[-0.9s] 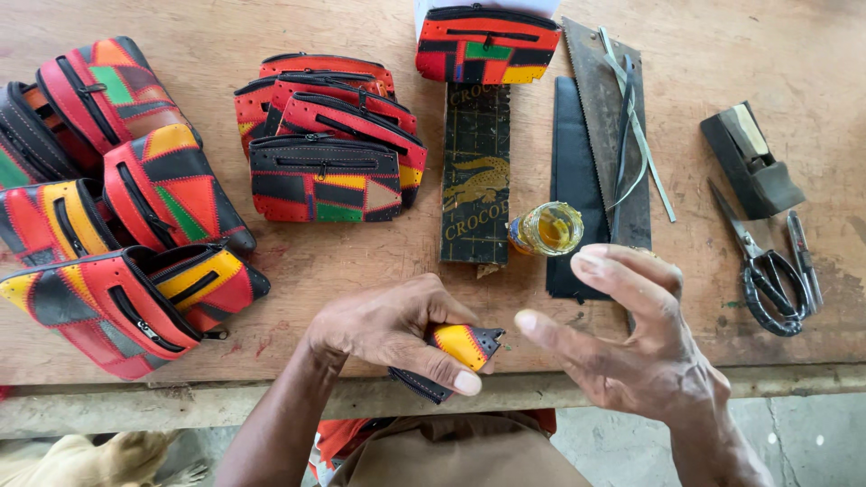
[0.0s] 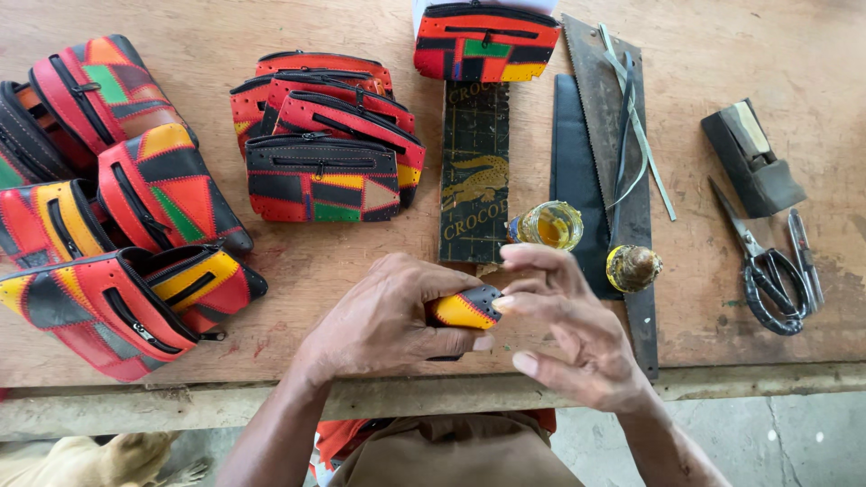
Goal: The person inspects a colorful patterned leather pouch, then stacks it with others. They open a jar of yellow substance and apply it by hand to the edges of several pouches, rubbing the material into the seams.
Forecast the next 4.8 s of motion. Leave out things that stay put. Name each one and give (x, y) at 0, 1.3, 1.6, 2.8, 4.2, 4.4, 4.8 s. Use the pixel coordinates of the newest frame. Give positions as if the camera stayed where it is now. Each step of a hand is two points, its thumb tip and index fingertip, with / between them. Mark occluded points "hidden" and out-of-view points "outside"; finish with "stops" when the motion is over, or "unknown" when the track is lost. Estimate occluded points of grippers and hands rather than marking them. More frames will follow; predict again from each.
colorful patchwork leather pouch: (457, 315) (453, 338) (457, 319) (469, 277) (418, 380) (415, 378) (445, 311)
left hand: (478, 347)/(475, 313) (501, 324)/(490, 263) (497, 300)/(475, 255) (471, 286)/(459, 231) (485, 385)/(460, 353) (485, 379)/(470, 341) (487, 297)/(457, 226)
right hand: (521, 370)/(506, 319) (572, 287)/(576, 233) (547, 279)/(548, 232) (501, 336)/(506, 272) (518, 355)/(503, 319) (505, 368)/(492, 316) (523, 343)/(574, 240)

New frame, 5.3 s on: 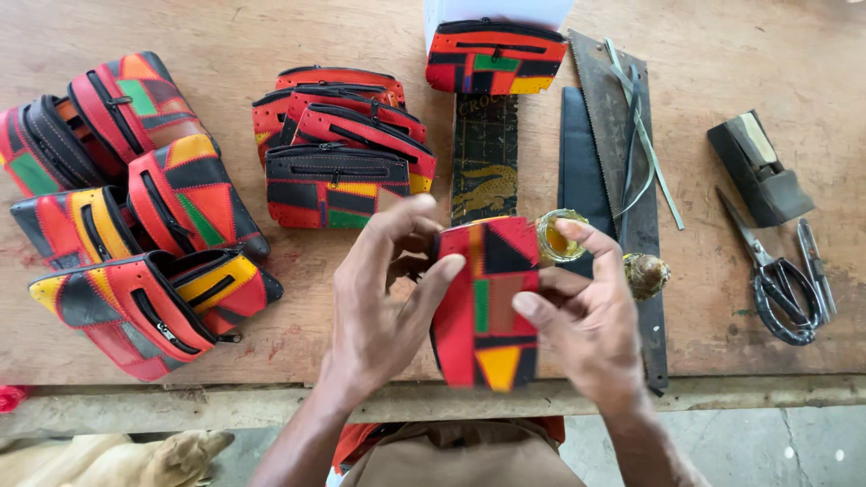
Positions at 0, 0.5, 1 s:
colorful patchwork leather pouch: (487, 303) (561, 178) (525, 54)
left hand: (444, 260)/(427, 202) (485, 188)/(487, 153) (503, 40)/(516, 37)
right hand: (525, 295)/(562, 224) (578, 278)/(614, 212) (625, 297)/(654, 249)

